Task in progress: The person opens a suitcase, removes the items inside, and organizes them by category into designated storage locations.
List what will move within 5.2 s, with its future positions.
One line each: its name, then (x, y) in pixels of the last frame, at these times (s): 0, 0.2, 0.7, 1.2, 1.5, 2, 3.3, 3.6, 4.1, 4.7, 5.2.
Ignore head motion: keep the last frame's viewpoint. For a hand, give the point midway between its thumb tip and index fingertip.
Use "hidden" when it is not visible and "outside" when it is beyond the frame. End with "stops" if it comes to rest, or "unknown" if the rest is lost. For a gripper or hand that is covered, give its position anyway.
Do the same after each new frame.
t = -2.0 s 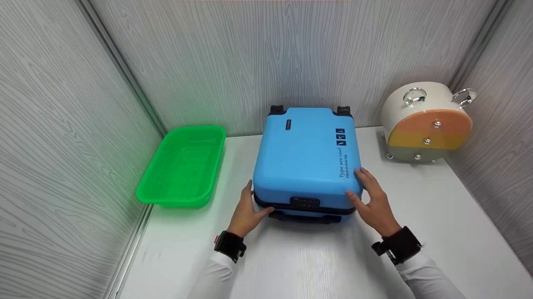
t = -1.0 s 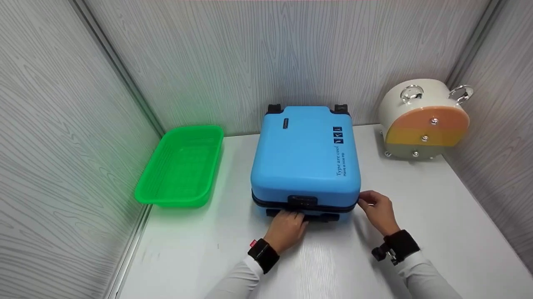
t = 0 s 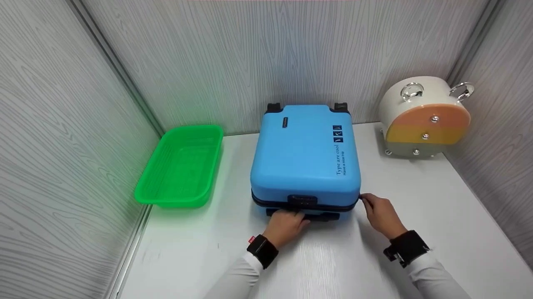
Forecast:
left hand: (300, 217) (300, 216) (301, 215) (304, 216) (316, 215) (318, 215) (256, 214) (245, 204) (245, 187) (249, 181) (249, 181)
right hand: (357, 195) (355, 205) (327, 213) (331, 207) (329, 183) (314, 178) (313, 179) (313, 179) (313, 179) (314, 181) (283, 219)

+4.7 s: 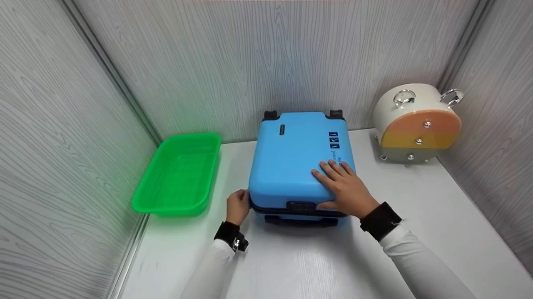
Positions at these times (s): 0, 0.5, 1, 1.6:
right hand: (311, 187) (281, 225) (278, 221) (274, 219)

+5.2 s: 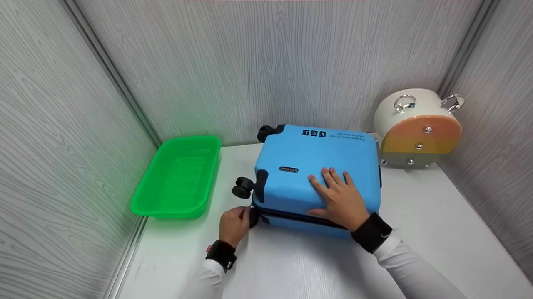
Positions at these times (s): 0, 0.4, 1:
left hand: (246, 205) (244, 199) (243, 171)
right hand: (306, 191) (306, 192) (338, 187)

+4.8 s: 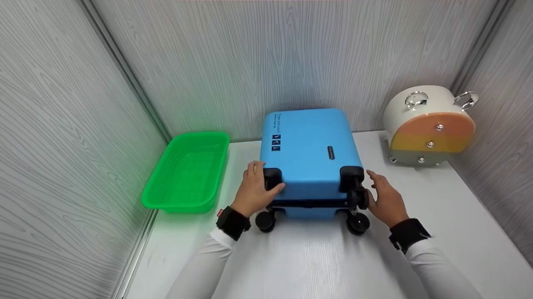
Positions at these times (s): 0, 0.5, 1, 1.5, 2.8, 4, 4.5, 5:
left hand: (271, 171) (282, 167) unknown
right hand: (363, 179) (349, 214) (342, 211) (327, 214) (316, 169) (338, 168) stops

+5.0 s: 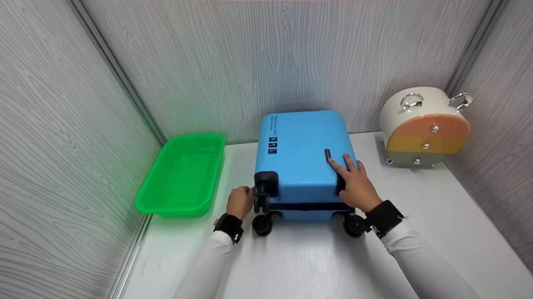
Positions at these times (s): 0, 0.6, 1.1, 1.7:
blue hard-shell suitcase: (305, 166) (305, 166) (306, 166) (319, 165)
left hand: (250, 190) (250, 165) (264, 157) (276, 159)
right hand: (335, 171) (340, 160) (344, 161) (357, 159)

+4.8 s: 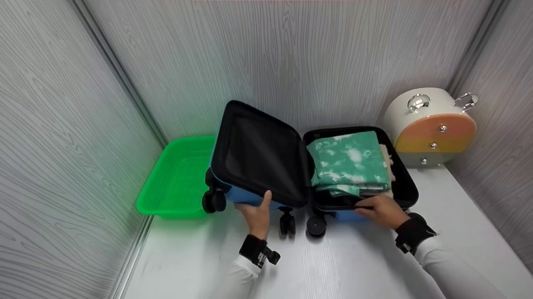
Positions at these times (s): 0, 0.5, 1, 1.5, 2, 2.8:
left hand: (248, 187) (255, 200) (252, 198) (251, 210) (197, 202) (193, 212)

